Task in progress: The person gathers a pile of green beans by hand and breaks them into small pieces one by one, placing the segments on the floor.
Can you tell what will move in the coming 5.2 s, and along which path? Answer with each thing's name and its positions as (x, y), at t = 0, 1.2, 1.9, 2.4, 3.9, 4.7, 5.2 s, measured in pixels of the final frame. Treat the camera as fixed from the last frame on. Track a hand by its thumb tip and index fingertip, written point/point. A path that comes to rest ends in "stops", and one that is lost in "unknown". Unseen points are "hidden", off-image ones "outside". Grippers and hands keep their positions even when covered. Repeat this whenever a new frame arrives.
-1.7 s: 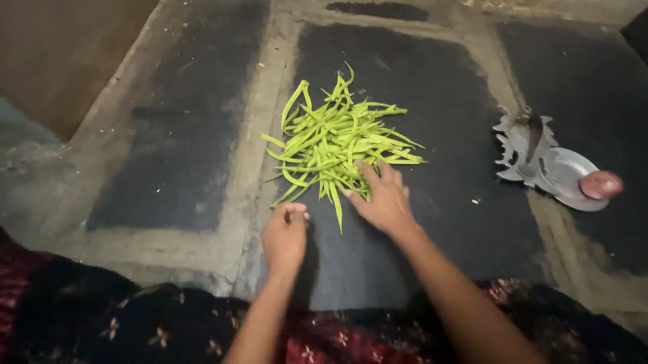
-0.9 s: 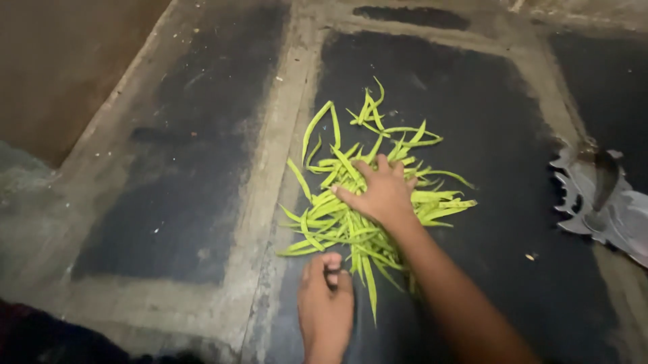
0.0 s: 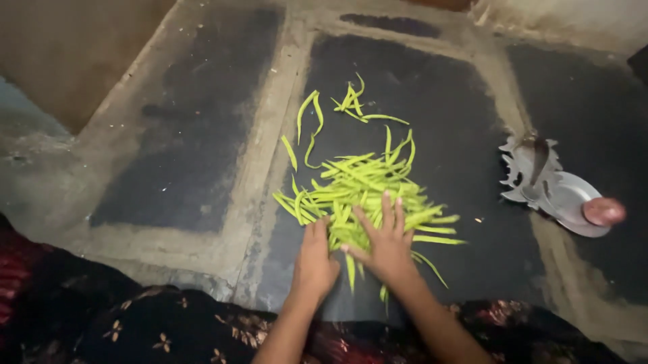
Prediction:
pile of green beans: (367, 194) (379, 161) stops
single green bean: hidden (417, 218) (438, 235) (400, 243) (386, 292) (371, 308) (352, 260)
left hand: (333, 253)/(329, 215) (325, 246)/(330, 241) (325, 255)/(326, 251) (368, 277)/(369, 245) (382, 293)/(389, 299) (378, 306)/(380, 309) (356, 262)/(357, 260)
right hand: (341, 250)/(355, 205) (410, 248)/(406, 239) (454, 257)/(458, 253) (431, 264)/(431, 259) (395, 283)/(389, 293) (430, 234)/(422, 236) (385, 228)/(376, 207)

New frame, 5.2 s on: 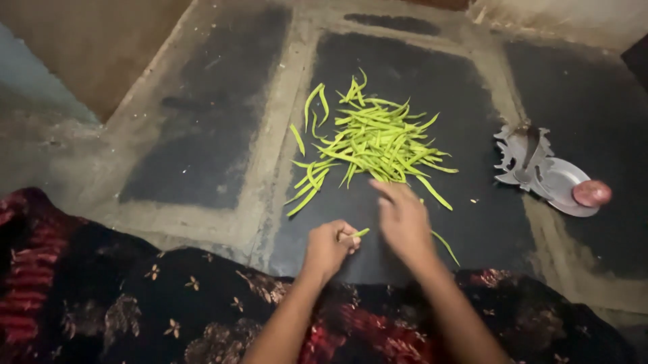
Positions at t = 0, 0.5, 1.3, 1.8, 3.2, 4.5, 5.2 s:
single green bean: (355, 235) (360, 239) (371, 248) (380, 236) (375, 240) (376, 247) (382, 239)
thin curved green bean: (446, 247) (444, 203) (445, 210) stops
left hand: (359, 236)/(359, 235) (358, 241)/(356, 238) (367, 248)/(371, 245) (375, 239)/(378, 238) (372, 242)/(375, 244) (377, 247)/(379, 256) (376, 236)/(384, 244)
right hand: (383, 201)/(376, 182) (442, 213)/(433, 192) (379, 248)/(379, 244) (386, 241)/(384, 239) (382, 243)/(385, 242) (386, 253)/(382, 243) (390, 242)/(390, 240)

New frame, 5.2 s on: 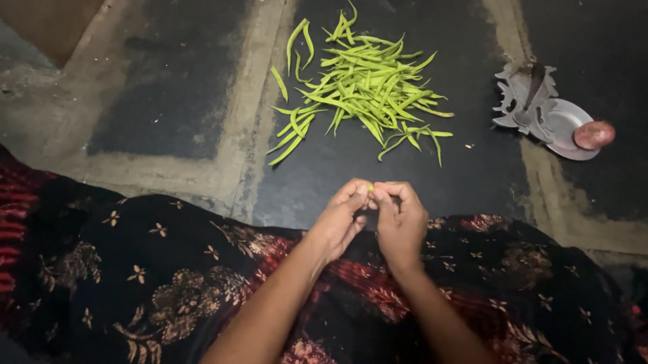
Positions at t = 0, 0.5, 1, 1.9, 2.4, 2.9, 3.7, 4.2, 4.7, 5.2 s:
single green bean: (370, 188) (376, 198) (373, 194) (371, 201) (365, 200) (333, 185) (366, 208) (372, 201) (381, 206) (368, 198)
left hand: (364, 186)/(373, 194) (368, 197)/(375, 204) (367, 194)/(372, 204) (364, 200)/(368, 214) (361, 197)/(360, 212) (332, 180)/(341, 194) (359, 210)/(358, 223) (368, 194)/(371, 213) (377, 200)/(378, 221) (365, 192)/(365, 216)
right hand: (378, 190)/(379, 189) (386, 197)/(380, 198) (381, 199)/(379, 196) (386, 207)/(386, 200) (367, 210)/(371, 210) (358, 230)/(346, 229) (374, 213)/(368, 204) (380, 202)/(378, 194) (411, 191)/(406, 185) (381, 205)/(383, 196)

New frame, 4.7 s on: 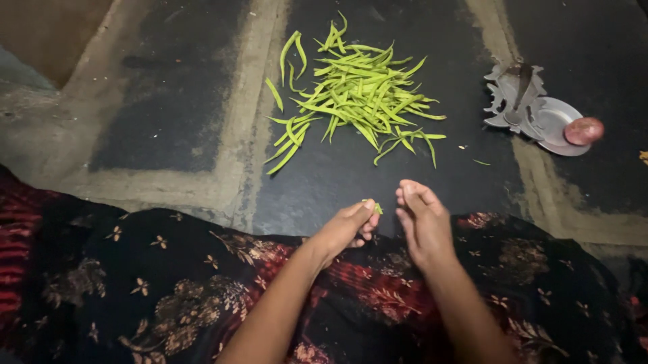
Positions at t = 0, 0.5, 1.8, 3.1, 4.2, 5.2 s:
single green bean: (376, 208) (364, 202) (357, 210) (381, 207) (371, 211) (360, 202)
left hand: (372, 203)/(374, 224) (360, 196)/(361, 219) (344, 183)/(358, 216) (374, 202)/(377, 221) (365, 203)/(372, 220) (350, 206)/(354, 191)
right hand: (405, 193)/(400, 187) (376, 207)/(377, 198) (361, 222)/(355, 206) (394, 201)/(386, 198) (378, 210)/(379, 210) (402, 201)/(399, 183)

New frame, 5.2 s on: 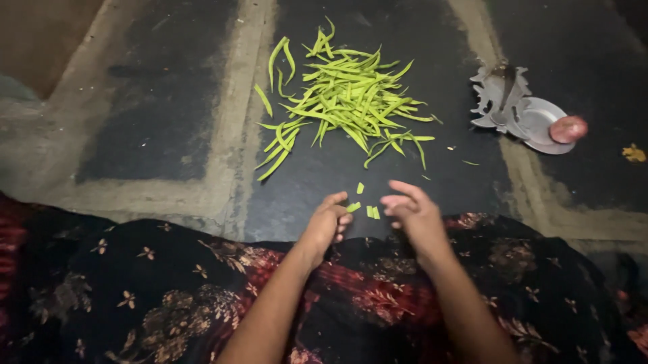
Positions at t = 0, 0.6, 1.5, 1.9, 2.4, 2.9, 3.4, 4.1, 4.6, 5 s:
single green bean: (273, 168) (273, 168) (307, 176) (338, 196) (335, 197) (339, 198) (348, 197) (353, 192) (328, 201) (358, 216)
left hand: (343, 211)/(347, 196) (330, 195)/(323, 198) (281, 177)/(279, 171) (309, 187)/(309, 185) (310, 183)/(296, 170) (358, 205)/(355, 203) (356, 198)/(360, 194) (351, 189)/(360, 191) (327, 191)/(339, 194) (353, 214)/(352, 220)
right hand: (395, 205)/(392, 187) (380, 207)/(376, 198) (383, 205)/(380, 194) (370, 208)/(368, 191) (374, 206)/(371, 206) (372, 207)/(365, 210) (372, 199)/(362, 205) (364, 206)/(358, 210) (496, 181)/(488, 183) (367, 219)/(361, 204)

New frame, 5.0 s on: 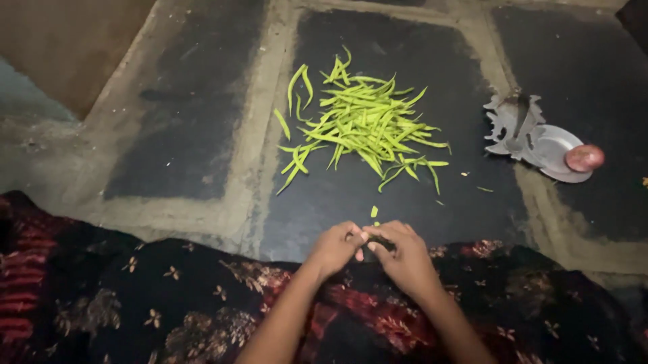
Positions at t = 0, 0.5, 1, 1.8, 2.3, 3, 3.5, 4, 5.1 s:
single green bean: (369, 239) (363, 249) (384, 233) (372, 229) (352, 218) (368, 234) (373, 236) (375, 228) (374, 229)
left hand: (363, 236)/(362, 242) (366, 242)/(363, 251) (378, 225)/(379, 240) (371, 223)/(372, 244) (350, 207)/(362, 227) (362, 239)/(364, 216) (373, 236)/(372, 237) (374, 225)/(381, 229) (370, 230)/(372, 237)
right hand: (377, 243)/(372, 227) (370, 247)/(368, 240) (397, 222)/(392, 217) (379, 233)/(379, 226) (461, 215)/(459, 209) (381, 236)/(380, 216) (384, 235)/(379, 229) (384, 228)/(381, 222) (380, 238)/(379, 237)

